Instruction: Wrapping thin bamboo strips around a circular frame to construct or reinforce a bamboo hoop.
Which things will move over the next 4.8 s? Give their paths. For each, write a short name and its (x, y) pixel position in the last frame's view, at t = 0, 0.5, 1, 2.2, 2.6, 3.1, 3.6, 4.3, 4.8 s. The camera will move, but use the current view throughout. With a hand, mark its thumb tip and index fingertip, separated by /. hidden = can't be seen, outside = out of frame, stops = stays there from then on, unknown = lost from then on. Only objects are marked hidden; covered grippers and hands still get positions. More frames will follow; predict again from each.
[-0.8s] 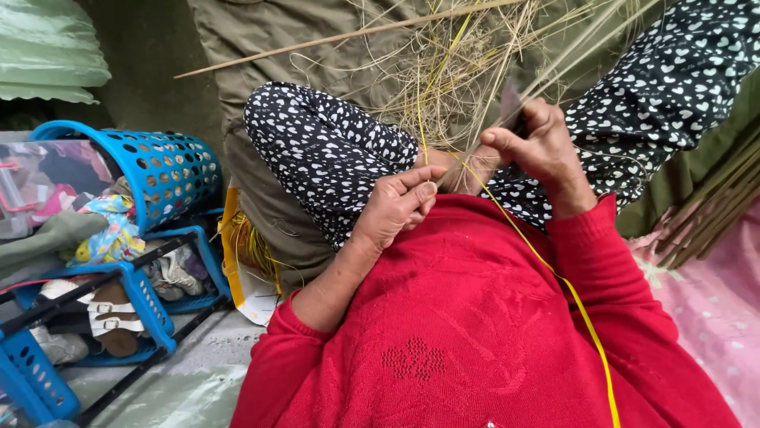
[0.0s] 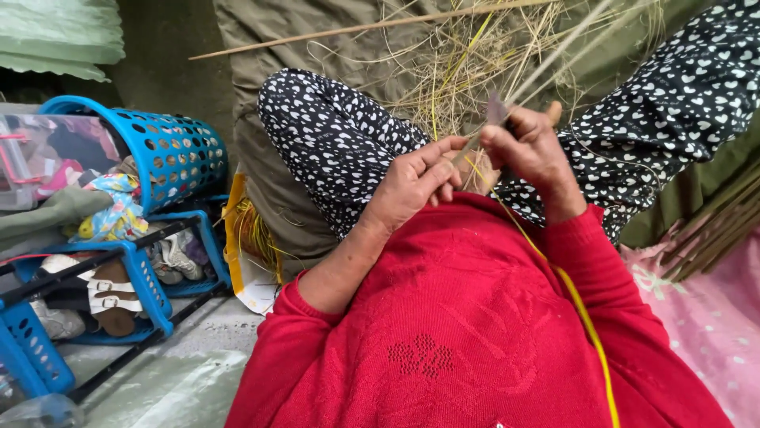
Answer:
black-handled knife: (496, 115) (517, 143) (552, 102) (468, 149) (460, 149) (436, 163) (432, 175) (467, 128) (446, 140)
long bamboo strip: (552, 57) (511, 74) (512, 93) (512, 87) (504, 91) (485, 97) (468, 94) (359, 106) (360, 101)
thin bamboo sliver: hidden (630, 144) (633, 73) (600, 76) (589, 73) (559, 66) (565, 79) (560, 82) (584, 181)
left hand: (449, 165)/(459, 141) (442, 151)/(449, 143) (415, 191)/(426, 191) (418, 186)/(426, 175) (407, 190)/(417, 181) (388, 199)/(396, 198) (395, 182)/(403, 181) (288, 158)/(290, 155) (258, 195)/(258, 189)
right hand: (480, 127)/(485, 142) (498, 155)/(500, 161) (527, 103)/(531, 116) (443, 172)/(455, 169) (438, 161)/(452, 166) (410, 186)/(413, 182) (400, 190)/(410, 187) (449, 147)/(462, 175) (440, 151)/(444, 161)

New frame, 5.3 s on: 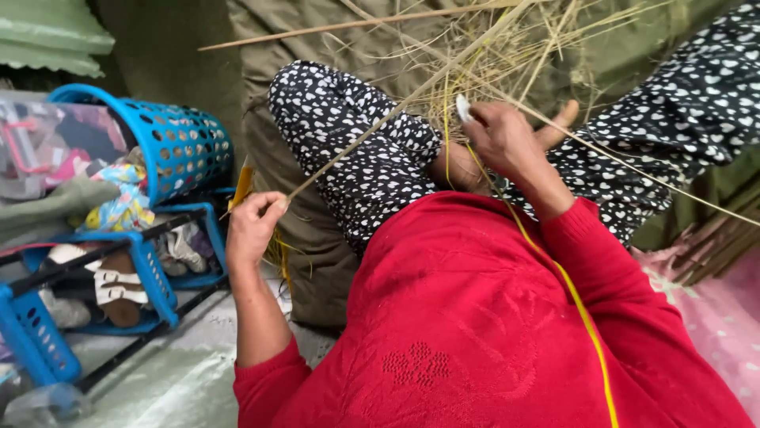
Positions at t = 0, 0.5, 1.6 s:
black-handled knife: (468, 119) (473, 141) (473, 141)
long bamboo strip: (410, 99) (391, 111) (374, 108)
thin bamboo sliver: (623, 164) (638, 182) (638, 182)
left hand: (284, 207)/(284, 201) (247, 234)/(248, 229) (227, 149)/(205, 135)
right hand: (464, 130)/(466, 113) (478, 51)/(471, 24) (614, 53)/(590, 51)

